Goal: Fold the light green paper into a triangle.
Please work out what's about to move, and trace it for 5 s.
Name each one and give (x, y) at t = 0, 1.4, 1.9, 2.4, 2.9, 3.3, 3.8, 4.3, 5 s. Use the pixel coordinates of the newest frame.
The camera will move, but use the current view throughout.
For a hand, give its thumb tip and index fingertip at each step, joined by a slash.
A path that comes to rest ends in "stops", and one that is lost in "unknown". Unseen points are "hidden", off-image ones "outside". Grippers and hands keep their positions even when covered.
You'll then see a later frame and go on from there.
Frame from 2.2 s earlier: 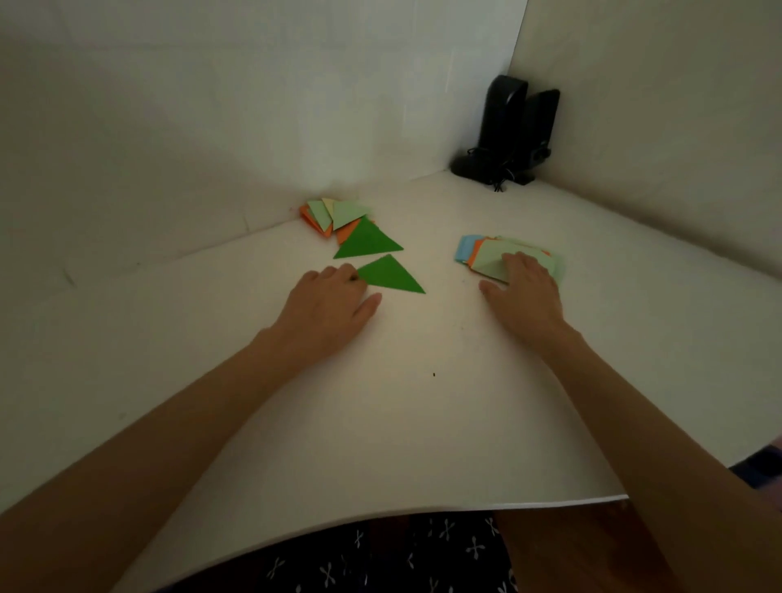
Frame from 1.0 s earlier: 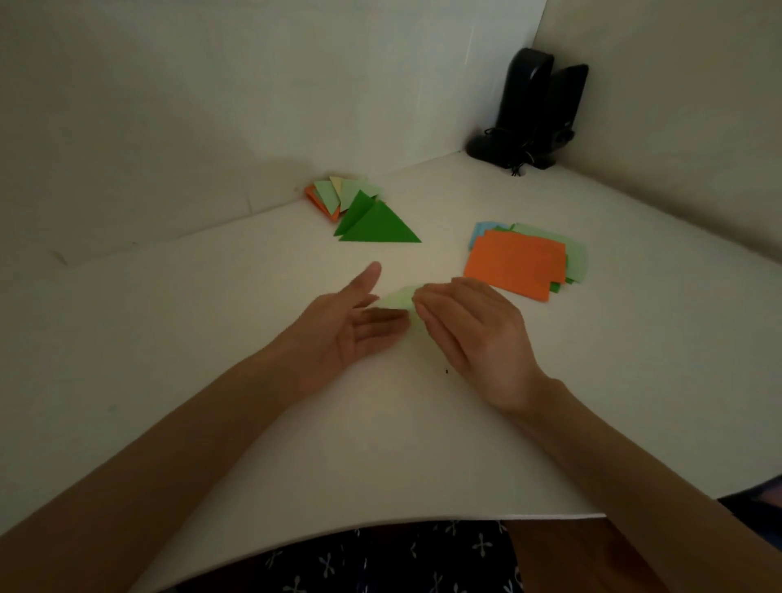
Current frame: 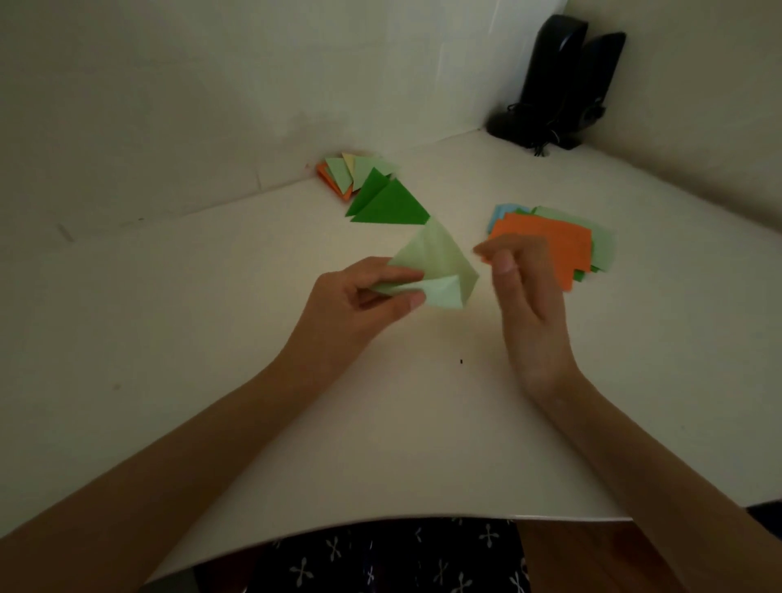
light green paper: (430, 268) (433, 284) (433, 288) (440, 292) (447, 296) (452, 295) (456, 290) (460, 290) (463, 302)
left hand: (419, 299)/(424, 267) (418, 291)/(401, 277) (411, 292)/(411, 274) (410, 286)/(414, 271) (410, 290)/(419, 272) (404, 293)/(416, 272) (402, 292)/(407, 271) (403, 293)/(410, 275) (441, 343)/(438, 329)
right hand: (494, 254)/(474, 258) (444, 293)/(450, 287) (442, 291)/(454, 288) (443, 290)/(470, 257) (449, 290)/(464, 263) (450, 288)/(463, 275) (456, 283)/(472, 270) (457, 281)/(475, 274) (462, 294)/(465, 290)

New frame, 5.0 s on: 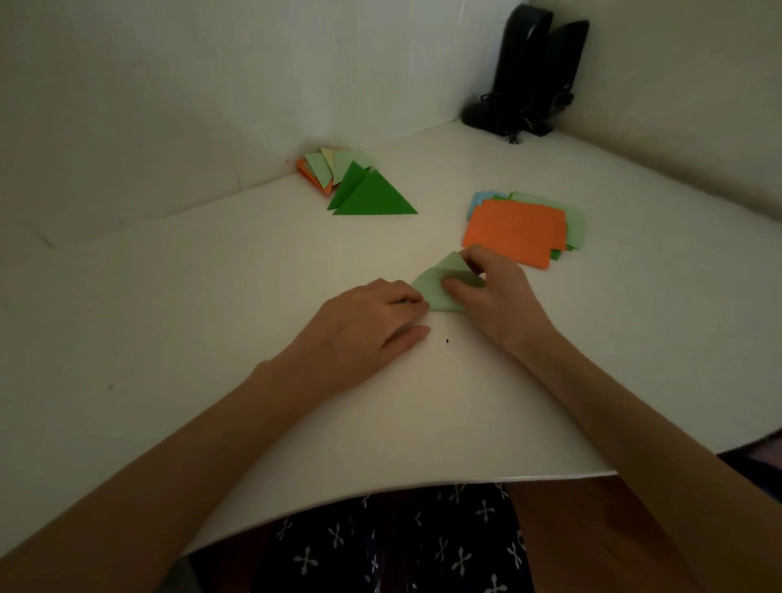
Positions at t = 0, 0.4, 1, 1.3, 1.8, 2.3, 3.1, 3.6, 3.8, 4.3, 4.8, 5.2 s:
light green paper: (446, 285) (442, 286) (442, 288) (443, 284) (446, 288) (434, 294) (423, 295) stops
left hand: (426, 324)/(423, 312) (421, 323)/(422, 311) (411, 325)/(406, 311) (416, 335)/(403, 308) (421, 339)/(417, 312) (400, 311)/(378, 298) (416, 306)/(418, 302) (406, 335)/(415, 334) (403, 341)/(419, 337) (396, 338)/(413, 336) stops
right hand: (444, 278)/(447, 274) (434, 290)/(457, 278) (450, 330)/(439, 310) (442, 324)/(434, 311) (478, 293)/(471, 297) (447, 293)/(428, 270) (436, 317)/(418, 277) (439, 323)/(432, 317) (445, 324)/(435, 321) (434, 316)/(440, 319) (430, 315)/(440, 318) (430, 317)/(440, 304)

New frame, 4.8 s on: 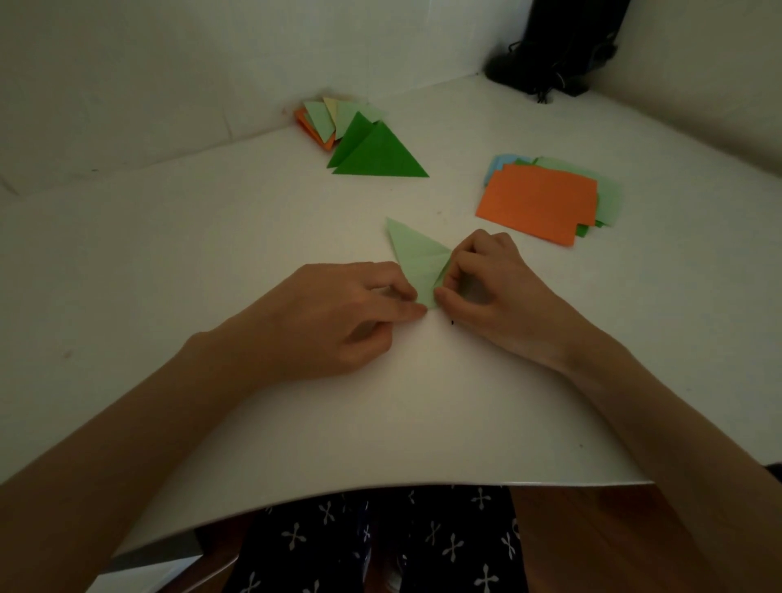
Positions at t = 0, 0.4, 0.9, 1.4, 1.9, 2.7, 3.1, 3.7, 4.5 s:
light green paper: (423, 262) (426, 262) (429, 270) (436, 262) (435, 265) (436, 267) (435, 271) stops
left hand: (390, 319)/(421, 315) (391, 312)/(421, 313) (412, 313)/(404, 310) (394, 283)/(390, 290) (404, 287)/(403, 291) (400, 265)/(379, 277) (392, 267)/(385, 259) (413, 312)/(392, 298) (384, 308)/(387, 285)
right hand: (435, 292)/(446, 295) (435, 294)/(447, 280) (449, 302)/(433, 277) (433, 296)/(428, 273) (450, 286)/(442, 280) (438, 267)/(459, 276) (460, 274)/(450, 246) (530, 311)/(464, 294) (490, 317)/(436, 296)

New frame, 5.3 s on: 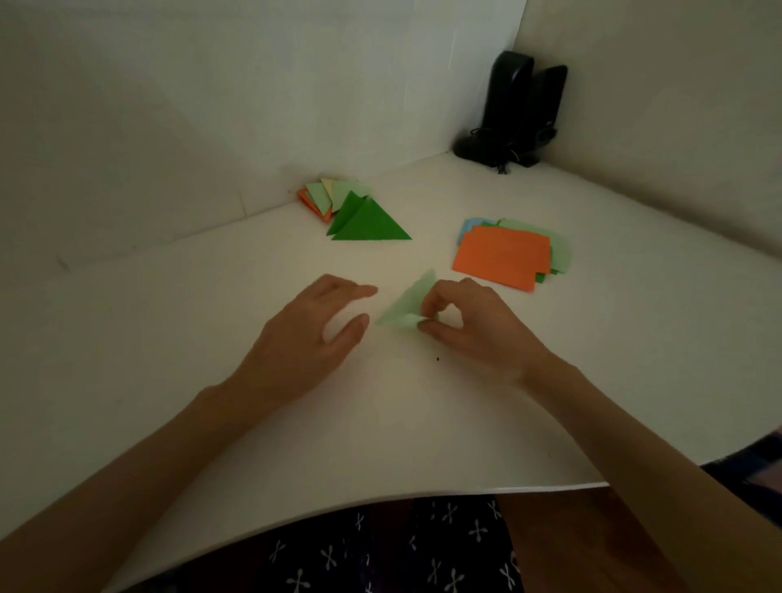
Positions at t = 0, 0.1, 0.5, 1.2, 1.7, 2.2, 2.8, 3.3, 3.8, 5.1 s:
light green paper: (415, 306) (409, 290) (392, 290) (385, 273) (402, 290) (388, 291) (400, 305) (406, 291) (409, 311) (405, 322)
left hand: (371, 314)/(381, 293) (371, 293)/(372, 283) (381, 318)/(381, 277) (358, 290)/(380, 288) (385, 301)/(401, 299) (358, 304)/(373, 297) (370, 313)/(383, 315) (390, 309)/(396, 313) (376, 316)/(368, 319) (345, 351)/(344, 344)
right hand: (420, 321)/(422, 313) (420, 307)/(425, 305) (404, 315)/(410, 309) (415, 318)/(403, 305) (408, 306)/(429, 296) (449, 320)/(422, 292) (439, 312)/(416, 290) (419, 307)/(419, 298) (420, 303)/(430, 301) (410, 364)/(400, 335)

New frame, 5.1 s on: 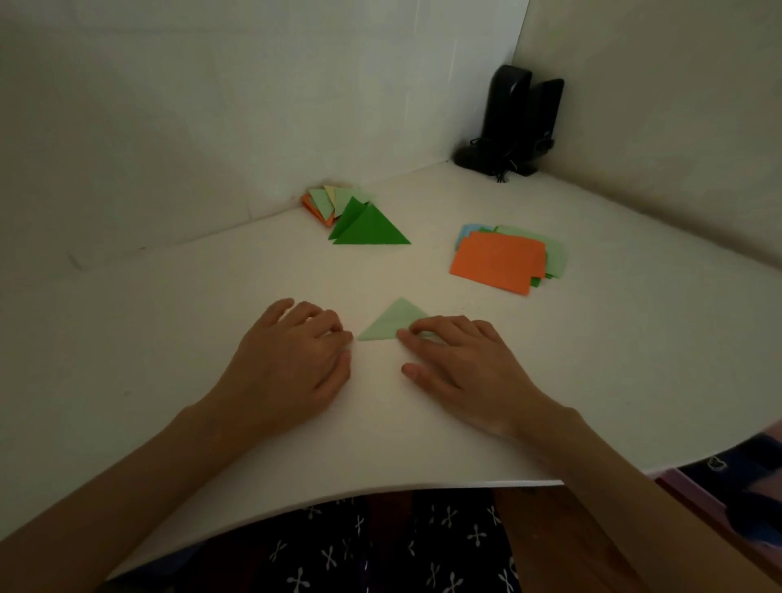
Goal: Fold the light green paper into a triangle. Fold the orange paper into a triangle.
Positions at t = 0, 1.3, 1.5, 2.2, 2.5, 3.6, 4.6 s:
light green paper: (402, 322) (396, 304) (380, 258) (374, 238) stops
orange paper: (494, 264) (494, 264) (494, 264) (480, 279) (430, 338) (365, 296) (384, 269)
left hand: (344, 349)/(343, 343) (374, 348)/(363, 334) (377, 286)/(362, 268) (387, 320)/(388, 319) (377, 324)/(379, 309) (339, 292)/(351, 272) (357, 280)/(369, 271)
right hand: (407, 362)/(398, 335) (404, 340)/(396, 312) (380, 282)/(381, 262) (472, 284)/(477, 280) (421, 367)/(413, 322) (393, 299)/(382, 292) (405, 289)/(403, 292)

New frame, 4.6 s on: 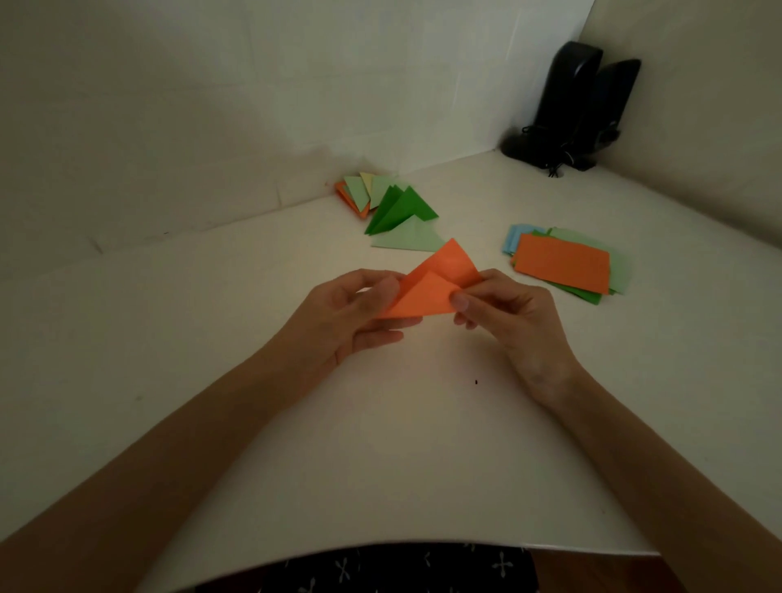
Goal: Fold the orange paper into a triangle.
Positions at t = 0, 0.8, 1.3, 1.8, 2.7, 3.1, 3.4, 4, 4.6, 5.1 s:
orange paper: (434, 285) (435, 303) (442, 303) (449, 310) (461, 298) (462, 298) (453, 313) (462, 327) (449, 340) (474, 347)
left hand: (398, 293)/(411, 279) (409, 302)/(416, 271) (408, 304)/(414, 270) (410, 308)/(420, 277) (405, 297)/(400, 265) (397, 292)/(400, 273) (390, 300)/(398, 295) (436, 364)/(425, 344) (432, 358)/(428, 331) (433, 363)/(427, 323)
right hand: (450, 302)/(447, 306) (449, 294)/(451, 300) (450, 293)/(466, 288) (455, 292)/(460, 265) (471, 276)/(472, 277) (467, 276)/(474, 276) (453, 293)/(461, 308) (451, 308)/(477, 317) (439, 335)/(439, 322) (517, 370)/(509, 373)

